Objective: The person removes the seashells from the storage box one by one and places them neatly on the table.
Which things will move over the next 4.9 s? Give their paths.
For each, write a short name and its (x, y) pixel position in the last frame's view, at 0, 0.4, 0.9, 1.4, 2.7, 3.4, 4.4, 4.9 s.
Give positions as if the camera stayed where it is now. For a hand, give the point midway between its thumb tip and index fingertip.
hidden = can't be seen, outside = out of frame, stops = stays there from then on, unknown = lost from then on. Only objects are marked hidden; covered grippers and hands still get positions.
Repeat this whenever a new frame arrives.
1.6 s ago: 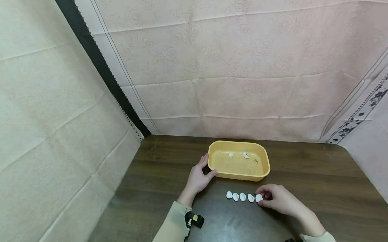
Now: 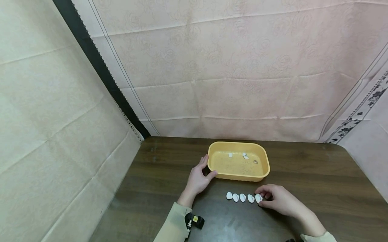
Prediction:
right hand: (255, 200) (255, 200) (259, 190) (239, 164) (226, 159) (226, 158) (228, 160) (227, 163)

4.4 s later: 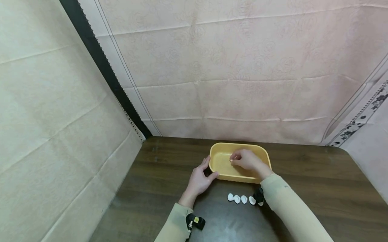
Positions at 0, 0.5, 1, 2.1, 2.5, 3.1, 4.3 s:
round white seashell: (232, 161) (230, 163) (231, 163) (246, 162) (259, 170) (267, 176) (269, 199)
right hand: (230, 161) (228, 164) (229, 164) (244, 162) (255, 170) (263, 174) (267, 199)

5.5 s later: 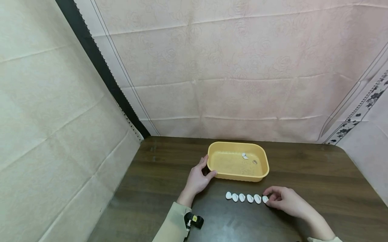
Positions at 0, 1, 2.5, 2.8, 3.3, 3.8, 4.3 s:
right hand: (264, 201) (263, 201) (257, 172) (248, 164) (242, 156) (241, 160) (239, 161)

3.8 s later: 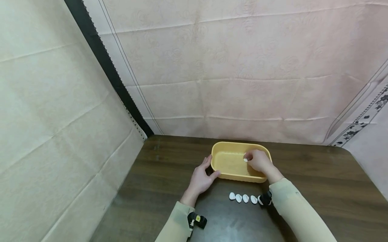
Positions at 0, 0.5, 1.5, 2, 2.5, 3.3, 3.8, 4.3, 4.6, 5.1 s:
small white seashell: (246, 160) (244, 160) (244, 161) (244, 158) (256, 162) (275, 190) (277, 198) (276, 201) stops
right hand: (245, 161) (243, 161) (243, 162) (243, 159) (254, 163) (273, 191) (275, 200) stops

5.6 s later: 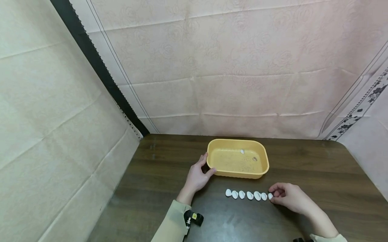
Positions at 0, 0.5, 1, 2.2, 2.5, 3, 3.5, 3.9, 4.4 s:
right hand: (269, 197) (269, 198) (269, 198) (242, 158) (240, 154) (241, 152) (241, 155) stops

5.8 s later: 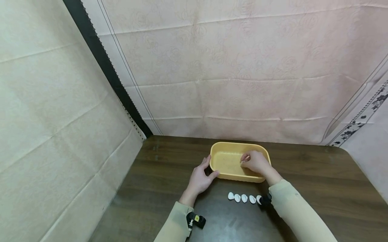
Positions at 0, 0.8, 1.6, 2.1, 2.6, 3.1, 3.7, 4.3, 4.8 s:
small white seashell: (242, 161) (262, 164) (279, 200) stops
right hand: (241, 163) (260, 164) (276, 197) (276, 199) (276, 200) (277, 199) (275, 202) (276, 199) (276, 198)

